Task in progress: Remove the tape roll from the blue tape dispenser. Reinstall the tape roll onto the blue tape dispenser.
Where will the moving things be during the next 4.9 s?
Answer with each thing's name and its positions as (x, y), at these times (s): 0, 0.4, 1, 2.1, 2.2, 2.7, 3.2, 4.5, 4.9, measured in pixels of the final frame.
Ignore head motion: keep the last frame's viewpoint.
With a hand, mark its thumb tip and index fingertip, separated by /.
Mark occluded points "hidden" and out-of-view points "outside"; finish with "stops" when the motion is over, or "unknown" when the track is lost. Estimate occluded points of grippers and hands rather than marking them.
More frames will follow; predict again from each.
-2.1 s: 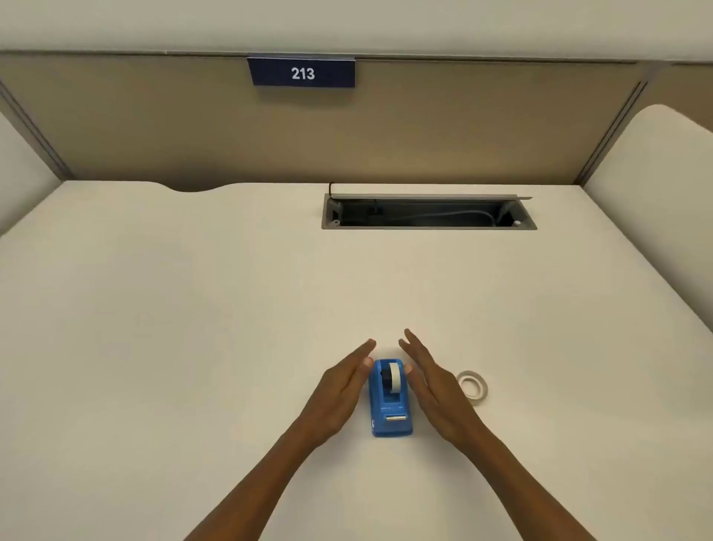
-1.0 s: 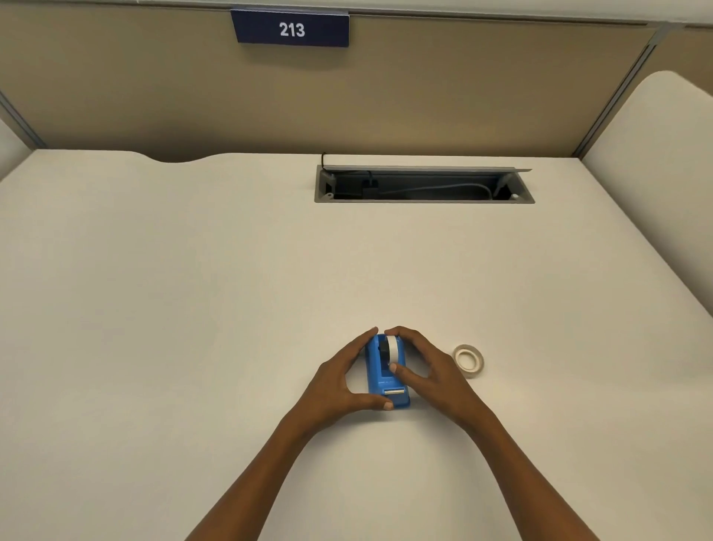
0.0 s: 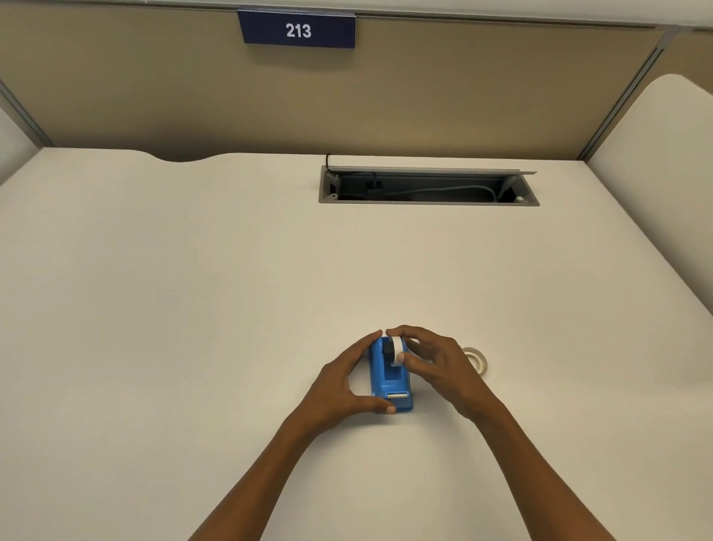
white tape roll: (398, 350) (397, 351) (397, 348) (399, 328) (398, 329) (402, 328) (404, 327) (400, 302) (400, 304)
black tape spindle: (388, 349) (388, 351) (387, 347) (388, 327) (387, 327) (390, 326) (391, 329) (382, 322) (384, 324)
left hand: (398, 407)/(383, 332) (397, 407)/(382, 333) (398, 407)/(384, 333) (390, 338)/(390, 313) (388, 335)/(388, 311) (391, 330)/(392, 312) (391, 328)/(396, 318) (384, 326)/(385, 314) (385, 328)/(388, 317)
right hand: (397, 355)/(389, 333) (388, 369)/(387, 329) (393, 364)/(395, 334) (398, 327)/(393, 313) (398, 325)/(391, 314) (400, 334)/(397, 312) (403, 344)/(400, 312) (395, 313)/(400, 284) (414, 318)/(418, 296)

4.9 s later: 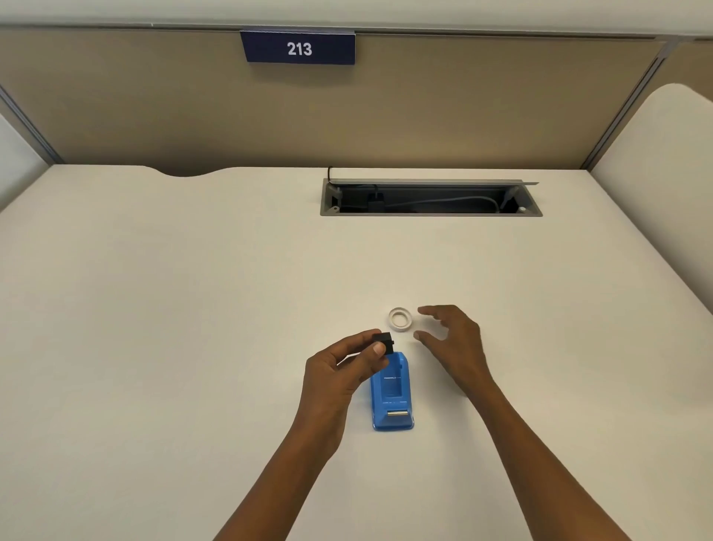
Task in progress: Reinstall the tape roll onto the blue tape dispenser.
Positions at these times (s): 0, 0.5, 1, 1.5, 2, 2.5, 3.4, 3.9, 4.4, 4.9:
black tape spindle: (383, 342) (390, 349) (396, 351) (399, 357) (401, 360) (397, 365) (389, 369) stops
clear tape roll: (474, 379) (472, 380) (436, 355) (412, 360) (410, 366) (404, 370) (395, 370) stops
left hand: (384, 346)/(387, 334) (392, 355)/(394, 340) (399, 358)/(396, 341) (401, 364)/(401, 344) (399, 364)/(404, 345) (391, 368)/(392, 349) (372, 376)/(374, 357) (374, 373)/(374, 356) (390, 371)/(386, 348) (397, 373)/(390, 344)
right hand: (415, 333)/(419, 310) (448, 383)/(459, 358) (427, 368)/(433, 330) (410, 383)/(408, 332) (408, 387)/(405, 337) (400, 389)/(399, 344) (391, 384)/(392, 346) (391, 378)/(390, 344) (411, 363)/(405, 346) (413, 364)/(395, 355)

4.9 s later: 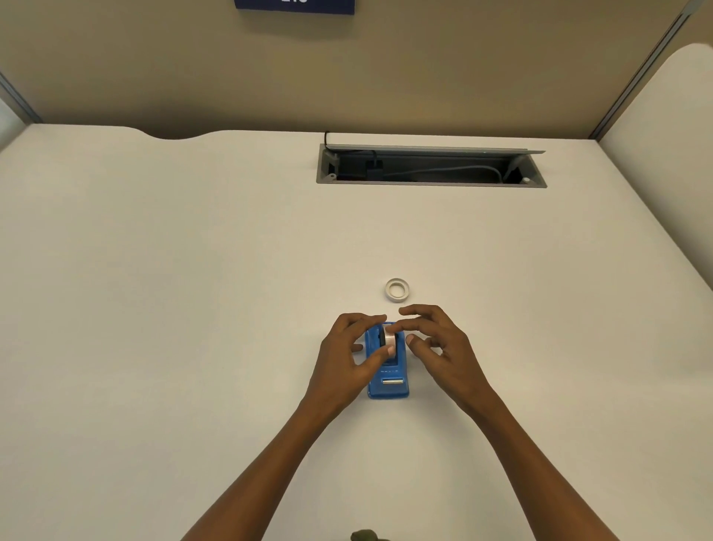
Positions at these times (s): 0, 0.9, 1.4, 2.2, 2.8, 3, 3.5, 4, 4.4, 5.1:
right hand: (409, 334)/(391, 325) (411, 335)/(395, 327) (408, 338)/(389, 324) (410, 340)/(392, 331) (403, 339)/(390, 320) (401, 337)/(391, 318) (413, 342)/(394, 335) (406, 337)/(392, 320) (405, 338)/(391, 324) (389, 343)/(387, 317)

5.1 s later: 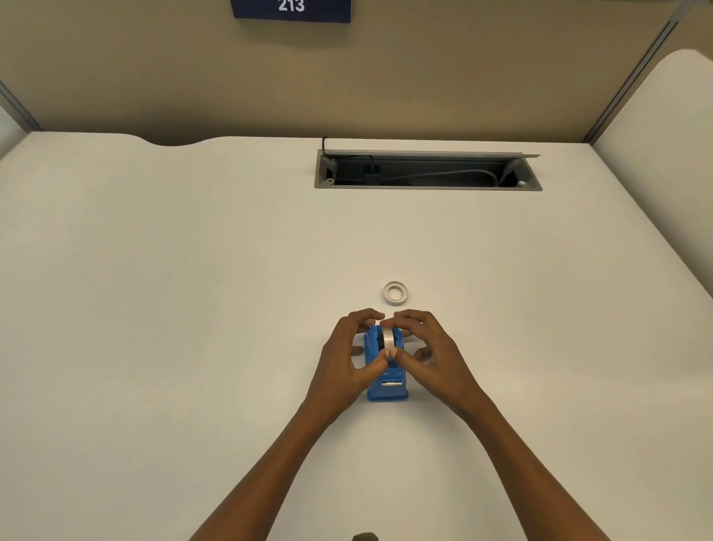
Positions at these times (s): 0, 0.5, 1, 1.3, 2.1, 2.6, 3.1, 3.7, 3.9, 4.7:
right hand: (387, 346)/(385, 320) (405, 338)/(394, 322) (395, 344)/(388, 322) (396, 339)/(389, 317) (394, 345)/(388, 320) (389, 342)/(391, 320) (395, 324)/(388, 320) (390, 341)/(386, 322) (390, 336)/(387, 321) (389, 342)/(390, 319)

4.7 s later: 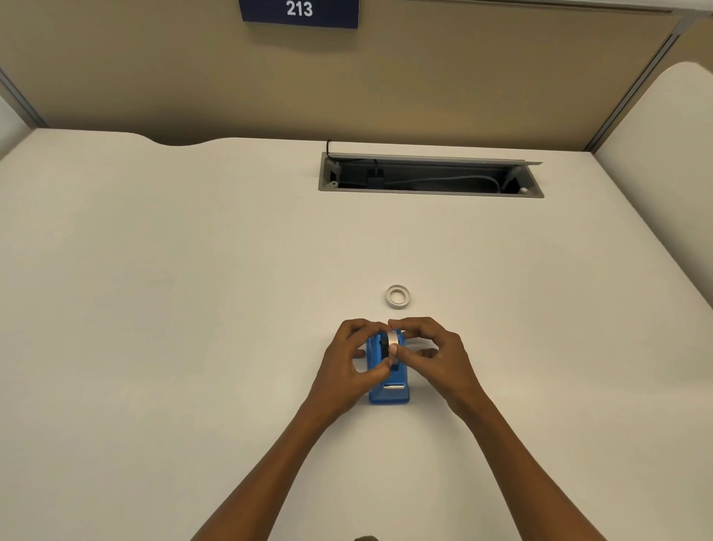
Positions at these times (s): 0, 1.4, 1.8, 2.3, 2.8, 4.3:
left hand: (392, 359)/(389, 325) (399, 396)/(382, 319) (396, 399)/(382, 326) (396, 398)/(382, 326) (396, 395)/(381, 326) (370, 334)/(362, 296)
right hand: (391, 345)/(393, 322) (401, 347)/(399, 344) (402, 356)/(400, 354) (404, 377)/(400, 372) (402, 395)/(398, 385) (432, 386)/(428, 373)

